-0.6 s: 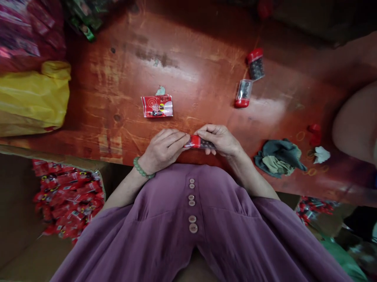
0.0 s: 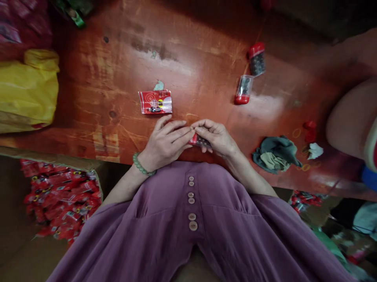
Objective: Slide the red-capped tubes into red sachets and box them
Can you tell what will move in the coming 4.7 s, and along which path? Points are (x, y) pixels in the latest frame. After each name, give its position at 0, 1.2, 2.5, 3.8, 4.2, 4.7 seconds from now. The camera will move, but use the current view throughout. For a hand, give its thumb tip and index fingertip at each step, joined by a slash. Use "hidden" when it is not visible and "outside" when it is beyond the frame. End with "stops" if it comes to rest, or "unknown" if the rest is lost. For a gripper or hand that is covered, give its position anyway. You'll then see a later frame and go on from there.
red-capped clear tube: (200, 140) (193, 147) (206, 129) (207, 128) (202, 128) (205, 123)
red printed sachet: (190, 141) (177, 146) (188, 122) (190, 108) (190, 108) (194, 107)
left hand: (191, 146)/(195, 135) (191, 150)/(187, 151) (186, 134)/(187, 121) (201, 119)/(192, 117) (201, 119)/(193, 116) (203, 118)/(199, 119)
right hand: (193, 127)/(191, 129) (194, 136)/(187, 130) (208, 130)/(207, 124) (200, 132)/(202, 125) (198, 133)/(199, 127) (204, 126)/(203, 122)

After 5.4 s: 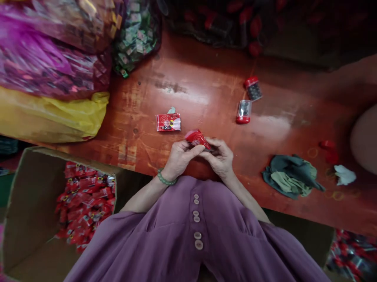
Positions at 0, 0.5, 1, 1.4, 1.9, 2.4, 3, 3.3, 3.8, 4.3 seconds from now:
red-capped clear tube: (202, 144) (188, 154) hidden hidden hidden hidden hidden hidden hidden hidden
red printed sachet: (196, 139) (185, 151) hidden hidden hidden hidden hidden hidden hidden hidden
red-capped clear tube: (244, 112) (244, 112) (244, 112) (244, 112) (244, 112) (236, 114) (226, 132) (215, 129) (200, 141) (194, 148)
red printed sachet: hidden hidden hidden hidden (167, 116) (171, 115) (170, 115) (176, 124) (184, 143) (182, 150)
left hand: (204, 146)/(205, 145) (194, 161)/(196, 157) unknown
right hand: (198, 154)/(203, 142) (187, 167)/(194, 158) (178, 144)/(176, 131) (177, 130)/(171, 127) (208, 118)/(205, 113) (227, 116)/(236, 106) (221, 133)/(228, 129) (214, 131)/(214, 124) (196, 145)/(196, 141) (188, 153)/(189, 149)

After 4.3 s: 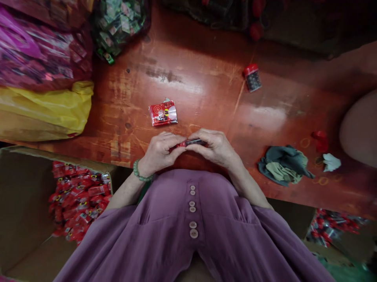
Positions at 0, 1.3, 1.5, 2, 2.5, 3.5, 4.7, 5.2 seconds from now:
red-capped clear tube: (192, 143) (190, 134) (191, 133) (189, 131) (193, 129) (190, 146) hidden hidden
red printed sachet: (180, 145) (171, 121) (174, 118) (171, 119) (178, 116) (177, 142) hidden hidden
red-capped clear tube: (252, 78) (252, 78) (252, 78) (252, 78) (252, 78) (252, 78) (232, 88) (223, 92)
left hand: (188, 147)/(189, 143) (180, 127)/(181, 126) (184, 129)/(185, 126) (183, 124)/(184, 120) (190, 121)/(189, 121) (187, 148)/(188, 150) (175, 148)/(167, 151) (167, 124)/(172, 118)
right hand: (186, 148)/(186, 144) (187, 139)/(186, 132) (190, 138)/(188, 135) (187, 136)/(183, 133) (187, 132)/(184, 127) (181, 158)/(189, 145) (221, 92)/(231, 82) (213, 93)/(223, 87)

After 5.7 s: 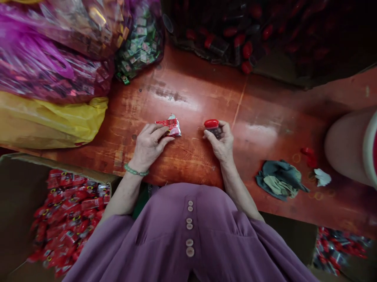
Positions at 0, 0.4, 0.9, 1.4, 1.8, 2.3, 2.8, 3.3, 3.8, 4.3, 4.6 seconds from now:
red-capped clear tube: (213, 128) (193, 133) (181, 128) (200, 142) (203, 167) (197, 164) (196, 166) (188, 159) (185, 153) (184, 142) (182, 146)
red printed sachet: (167, 125) (169, 126) (170, 127) (174, 139) (186, 157) (183, 163) (188, 166) (171, 152) (165, 143) (171, 134) (164, 135)
left hand: (174, 137)/(171, 131) (169, 132)/(172, 131) (169, 132)/(170, 135) (175, 143)/(174, 141) (186, 161)/(185, 158) (186, 168)/(188, 160) (189, 170)/(193, 163) (174, 163)/(180, 157) (174, 150)/(175, 149) (180, 142)/(180, 142) (174, 138)/(178, 136)
right hand: (205, 131)/(212, 125) (188, 136)/(187, 129) (179, 131)/(176, 125) (199, 139)/(198, 134) (200, 162)/(195, 155) (195, 157)/(189, 158) (192, 158)/(189, 159) (184, 161)/(180, 151) (186, 159)/(183, 149) (184, 150)/(183, 144) (180, 150)/(182, 143)

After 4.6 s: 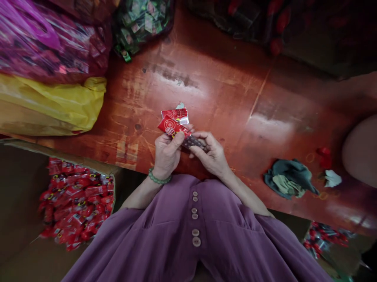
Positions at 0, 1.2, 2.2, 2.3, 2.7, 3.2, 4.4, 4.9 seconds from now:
red-capped clear tube: (193, 141) (68, 195) hidden hidden hidden hidden hidden hidden
red printed sachet: (173, 128) (68, 195) hidden hidden hidden hidden hidden hidden
red-capped clear tube: hidden hidden hidden hidden hidden (225, 41) (230, 73) (234, 133)
red printed sachet: hidden hidden (176, 110) (177, 112) (183, 111) (182, 114) (180, 114) (195, 139)
left hand: (186, 133)/(189, 129) (93, 188)/(82, 180) (176, 122)/(185, 116) (177, 122)/(186, 116) (182, 121)/(187, 121) (183, 121)/(183, 125) (178, 121)/(183, 120) (197, 141)/(195, 138)
right hand: (190, 146)/(192, 137) (185, 129)/(175, 125) outside outside (206, 17)/outside (218, 55)/(217, 55) (224, 76)/(222, 60) (231, 142)/(232, 123)

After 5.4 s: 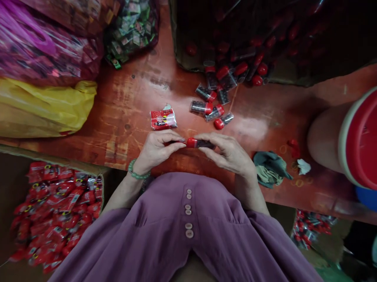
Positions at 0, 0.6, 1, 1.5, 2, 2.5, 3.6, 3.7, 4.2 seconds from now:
red-capped clear tube: (200, 143) (197, 151) (196, 145) (202, 146) (188, 150) (184, 155) (191, 153) stops
red printed sachet: (176, 142) (182, 150) (185, 149) (185, 151) (169, 147) (164, 146) (175, 143) (181, 139) (180, 144)
left hand: (187, 143)/(186, 143) (189, 153)/(190, 153) (193, 153)/(191, 155) (187, 143)/(187, 149) (183, 153)/(184, 153) (177, 157)/(176, 157) (188, 153)/(187, 148) (191, 153)/(192, 152) (191, 153)/(193, 147)
right hand: (202, 148)/(190, 139) (199, 153)/(187, 150) (195, 150)/(186, 146) (198, 149)/(194, 141) (183, 154)/(182, 141) (178, 159)/(179, 142) (188, 160)/(188, 155) (191, 161)/(189, 159) (188, 161)/(190, 158)

